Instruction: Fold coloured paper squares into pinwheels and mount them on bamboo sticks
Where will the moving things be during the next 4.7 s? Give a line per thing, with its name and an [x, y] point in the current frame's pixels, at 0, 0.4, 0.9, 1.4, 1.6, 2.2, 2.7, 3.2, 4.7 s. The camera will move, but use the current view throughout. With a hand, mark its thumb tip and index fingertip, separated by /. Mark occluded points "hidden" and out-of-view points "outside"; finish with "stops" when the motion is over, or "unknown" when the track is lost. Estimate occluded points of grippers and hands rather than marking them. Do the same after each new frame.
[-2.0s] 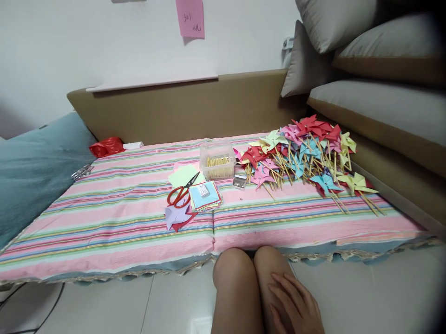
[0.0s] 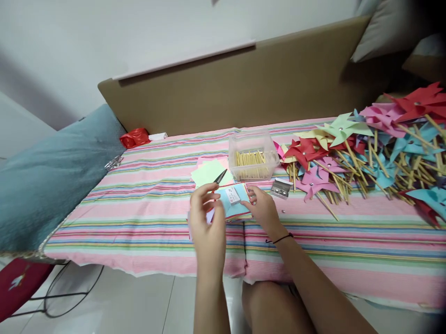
light blue paper square: [233, 199] [241, 197] [240, 197] [236, 198] [242, 196] [282, 186] [307, 192] [302, 187] [288, 185]
small white labelled box: [233, 195] [232, 195] [230, 196] [216, 192] [222, 194] [235, 198] stops
left hand: [227, 198]/[223, 186] [237, 203]/[233, 188] [238, 205]/[229, 190] [224, 197]/[210, 190] [228, 199]/[215, 191] [239, 208]/[234, 190] [249, 167]/[266, 180] [297, 185]/[292, 183] [284, 182]/[282, 189]
right hand: [245, 201]/[245, 191] [247, 201]/[246, 191] [245, 203]/[243, 188] [246, 202]/[250, 204] [250, 200]/[256, 204] [285, 185]/[282, 183] [306, 190]/[304, 194] [315, 185]/[312, 179] [287, 190]/[289, 189]

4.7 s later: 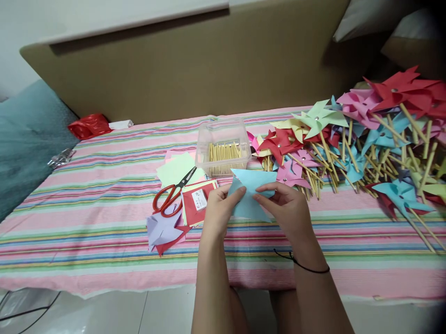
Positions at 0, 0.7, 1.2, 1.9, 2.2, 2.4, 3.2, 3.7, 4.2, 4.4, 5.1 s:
light blue paper square: [252, 193] [249, 189] [250, 190] [249, 190] [253, 208] [258, 216] [263, 219] [265, 219] [264, 220] [263, 221] [262, 196]
left hand: [249, 187]/[249, 193] [252, 185]/[242, 180] [250, 184]/[240, 177] [249, 184]/[238, 178] [235, 179]/[229, 176] [250, 194]/[240, 181] [264, 195]/[261, 185] [265, 212]/[261, 197] [262, 211]/[257, 199] [263, 211]/[256, 199] [267, 188]/[244, 171]
right hand: [253, 195]/[257, 193] [254, 187]/[275, 167] [254, 187]/[276, 166] [255, 186]/[277, 167] [258, 201]/[270, 175] [261, 209]/[268, 178] [265, 210]/[270, 181] [266, 211]/[270, 182] [265, 212]/[269, 182] [263, 213]/[267, 184] [267, 191]/[281, 174]

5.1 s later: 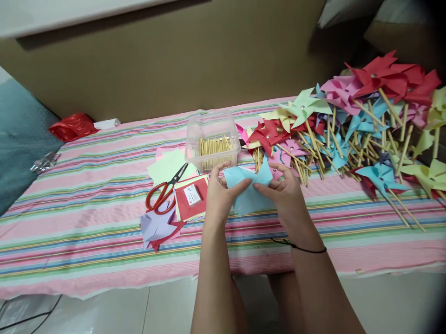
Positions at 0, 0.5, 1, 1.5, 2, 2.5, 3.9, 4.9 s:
left hand: [253, 179]/[232, 164] [251, 179]/[231, 164] [255, 184]/[237, 172] [240, 181]/[226, 165] [252, 182]/[238, 169] [246, 173]/[237, 170] [255, 185]/[236, 179] [253, 183]/[234, 176]

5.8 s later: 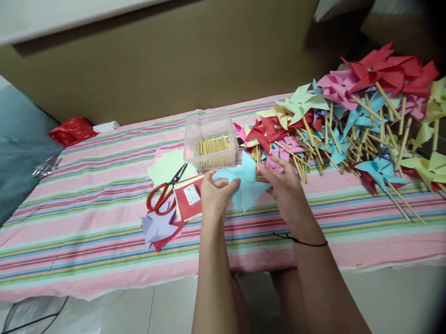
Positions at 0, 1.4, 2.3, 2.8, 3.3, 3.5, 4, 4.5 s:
light blue paper square: [245, 183] [241, 170] [247, 171] [249, 176] [246, 183] stops
left hand: [243, 178]/[224, 171] [242, 171]/[220, 170] [249, 172]/[224, 167] [241, 171]/[220, 167] [246, 185]/[226, 178] [244, 183]/[222, 178] [247, 186]/[227, 175] [246, 187]/[227, 177]
right hand: [262, 169]/[269, 155] [246, 173]/[253, 174] [251, 172]/[275, 155] [249, 178]/[268, 159] [248, 184]/[260, 164] [246, 182]/[261, 160] [245, 185]/[261, 163] [245, 185]/[259, 159]

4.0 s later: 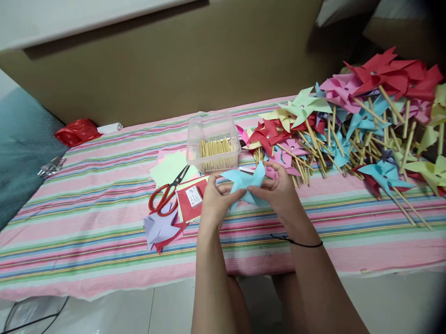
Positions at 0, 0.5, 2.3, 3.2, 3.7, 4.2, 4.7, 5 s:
light blue paper square: [247, 185] [245, 186] [227, 181] [226, 180] [225, 179] [231, 178] [233, 177] [236, 176]
small metal thumbtack: hidden hidden [248, 202] [259, 181] [259, 178] [245, 183] [239, 183] [239, 184]
left hand: [250, 188]/[230, 177] [249, 189]/[230, 179] [225, 181]/[202, 174] [224, 179]/[200, 173] [223, 179]/[198, 173] [229, 181]/[205, 173] [235, 181]/[210, 173] [238, 181]/[212, 171]
right hand: [248, 186]/[263, 165] [247, 187]/[261, 161] [251, 198]/[247, 203] [262, 176]/[265, 172] [265, 176]/[270, 172] [250, 182]/[250, 180] [243, 184]/[242, 184] [242, 185]/[242, 182]

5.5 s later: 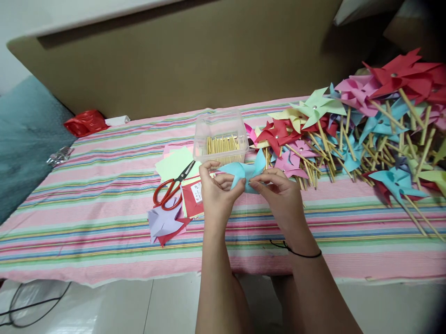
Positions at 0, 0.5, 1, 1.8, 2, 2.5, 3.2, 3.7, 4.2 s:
light blue paper square: [245, 173] [245, 174] [246, 175] [248, 177] stops
right hand: [251, 181]/[250, 182] [251, 182]/[250, 184] [251, 181]/[251, 184] [252, 182]/[266, 174] [253, 182]/[271, 170] [251, 184]/[272, 164] [252, 184]/[272, 165] [253, 183]/[272, 164] [250, 187]/[273, 161]

